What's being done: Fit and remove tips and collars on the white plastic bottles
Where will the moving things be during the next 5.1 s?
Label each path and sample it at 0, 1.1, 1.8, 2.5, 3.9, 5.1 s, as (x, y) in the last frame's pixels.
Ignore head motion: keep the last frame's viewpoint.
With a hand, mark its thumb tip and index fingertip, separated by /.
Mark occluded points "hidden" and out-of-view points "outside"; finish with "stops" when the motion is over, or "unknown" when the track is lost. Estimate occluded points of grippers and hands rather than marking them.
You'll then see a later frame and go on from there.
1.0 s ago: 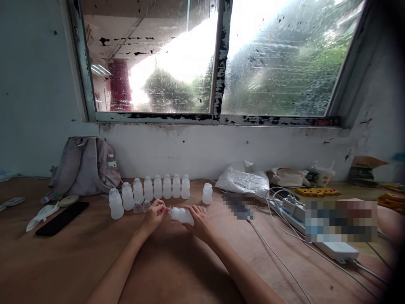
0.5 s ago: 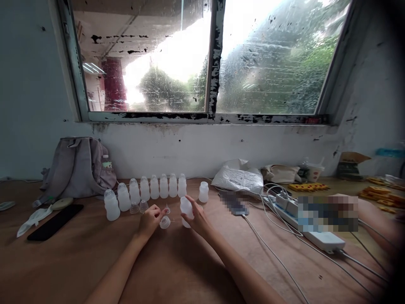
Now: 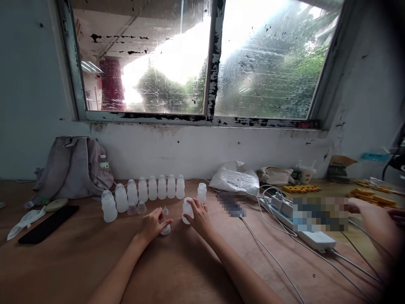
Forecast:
white plastic bottle: (188, 210) (190, 194) (193, 192) stops
white plastic bottle: (180, 187) (180, 187) (180, 187) (180, 187) (180, 187) (189, 196)
white screw collar: (166, 230) (164, 229) (170, 216) (174, 222) (205, 209) hidden
clear bottle nipple: hidden hidden (166, 214) (169, 220) (159, 210) hidden
clear dome cap: (180, 178) (180, 178) (180, 178) (180, 178) (180, 178) (177, 190)
white screw collar: (180, 182) (180, 182) (180, 182) (180, 182) (180, 182) (181, 192)
left hand: (171, 221)/(163, 221) (169, 221)/(165, 223) (166, 210)/(169, 212) (171, 220)/(171, 219) (169, 212)/(172, 206) (182, 188)/(184, 185)
right hand: (187, 215)/(187, 202) (189, 190)/(190, 187) (172, 225)/(172, 208) (176, 227)/(172, 217) (204, 210)/(205, 206) (199, 198)/(196, 195)

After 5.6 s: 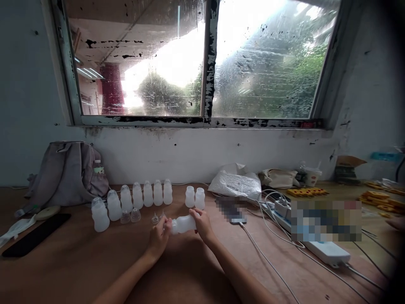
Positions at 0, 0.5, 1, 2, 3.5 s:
white plastic bottle: (185, 224) (181, 226) (193, 216) stops
clear dome cap: (170, 226) (163, 231) (142, 223) (145, 215) (146, 215)
white screw collar: (175, 226) (169, 230) (182, 217) stops
left hand: (169, 220)/(168, 231) (164, 220)/(163, 232) (144, 217)/(144, 227) (149, 217)/(150, 209) (187, 226)/(185, 217)
right hand: (191, 210)/(191, 219) (188, 210)/(186, 218) (198, 206)/(194, 211) (200, 205)/(199, 213) (201, 206)/(199, 213)

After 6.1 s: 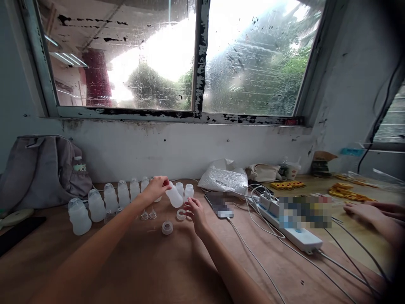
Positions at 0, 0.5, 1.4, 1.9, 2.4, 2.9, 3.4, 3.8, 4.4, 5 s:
white screw collar: (167, 228) (167, 228) (167, 228) (171, 218) (172, 214) (172, 213) (171, 213) (172, 214) stops
clear bottle nipple: (167, 225) (167, 225) (167, 225) (169, 215) (169, 212) (169, 211) (159, 209) (161, 212) stops
left hand: (171, 187)/(170, 187) (168, 187)/(169, 187) (171, 194)/(168, 196) (170, 214)/(170, 213) (169, 209)/(171, 212) (169, 207)/(171, 211) (160, 210)/(162, 207) (163, 214)/(165, 212) (163, 214)/(167, 206) (172, 215)/(173, 214)
right hand: (189, 198)/(187, 199) (177, 214)/(177, 212) (169, 235)/(169, 223) (170, 223)/(171, 211) (169, 218)/(170, 209) (170, 217)/(171, 208) (174, 217)/(172, 205) (176, 218)/(172, 208) (181, 215)/(179, 206) (188, 216)/(185, 211)

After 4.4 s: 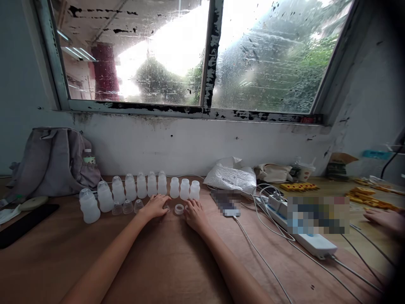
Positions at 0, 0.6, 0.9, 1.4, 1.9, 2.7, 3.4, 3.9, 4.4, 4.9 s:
white plastic bottle: (162, 183) (162, 183) (162, 183) (162, 187) (169, 200) (164, 231) (161, 230) (181, 216) (175, 219) (173, 220)
clear dome cap: (162, 174) (162, 174) (162, 174) (158, 181) (152, 190) (156, 229) (153, 232) (135, 213) (109, 221) (108, 221)
white screw collar: (162, 177) (162, 177) (162, 177) (161, 183) (159, 192) (162, 226) (161, 228) (176, 213) (172, 216) (170, 217)
left hand: (169, 209)/(172, 201) (177, 210)/(179, 210) (179, 211)/(180, 206) (165, 177)/(165, 171) (154, 193)/(152, 186) (165, 233)/(162, 233) (159, 220)/(165, 233) (134, 222)/(136, 210) (115, 217)/(116, 211) (119, 210)/(117, 200)
right hand: (186, 211)/(184, 203) (194, 213)/(190, 208) (194, 213)/(191, 208) (191, 209)/(188, 204) (185, 197)/(184, 191) (179, 207)/(178, 216) (180, 206)/(178, 214) (193, 201)/(190, 207) (189, 203)/(186, 209) (188, 203)/(185, 210)

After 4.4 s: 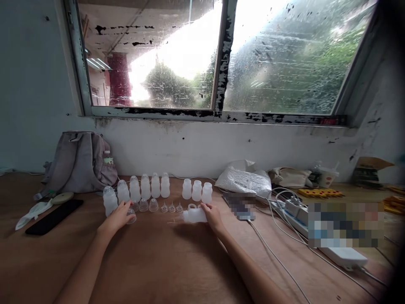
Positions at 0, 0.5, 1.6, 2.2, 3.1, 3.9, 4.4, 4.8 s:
white plastic bottle: (196, 215) (194, 216) (180, 227) (180, 221) (190, 212) (190, 197) (176, 188) (177, 189)
white screw collar: (186, 216) (184, 217) (170, 230) (168, 221) (166, 225) (166, 229) stops
clear bottle nipple: (180, 217) (178, 218) hidden hidden (163, 223) (166, 226) stops
left hand: (134, 213)/(134, 208) (137, 207)/(135, 198) (170, 236)/(171, 230) (170, 230)/(170, 218) (163, 211)/(157, 226) (185, 188)/(184, 188) (177, 184)/(178, 184) (177, 183)/(178, 184)
right hand: (203, 204)/(200, 210) (202, 204)/(199, 210) (187, 211)/(188, 221) (191, 211)/(189, 214) (201, 203)/(198, 210) (202, 200)/(196, 201) (194, 207)/(194, 209) (194, 209)/(194, 209)

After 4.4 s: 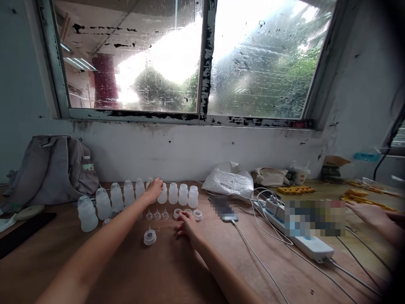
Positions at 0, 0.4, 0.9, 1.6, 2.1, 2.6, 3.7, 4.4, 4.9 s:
white plastic bottle: (149, 182) (149, 182) (149, 182) (149, 182) (149, 182) (149, 182) (149, 182) (146, 195) (153, 213)
white screw collar: (150, 238) (150, 238) (150, 238) (158, 232) (158, 233) (161, 231) (179, 223) stops
clear bottle nipple: (150, 235) (150, 235) (150, 235) (154, 230) (154, 231) (156, 230) (143, 223) stops
left hand: (163, 188)/(163, 188) (163, 187)/(164, 188) (163, 187)/(165, 184) (154, 229)/(157, 226) (153, 230)/(157, 228) (153, 233)/(156, 226) (148, 225)/(147, 217) (152, 185)/(152, 178) (146, 205)/(143, 198)
right hand: (179, 212)/(180, 214) (179, 214)/(180, 214) (178, 216)/(178, 215) (162, 241)/(158, 224) (156, 242)/(155, 228) (161, 239)/(159, 225) (179, 227)/(184, 221) (178, 219)/(184, 216) (181, 206)/(174, 203)

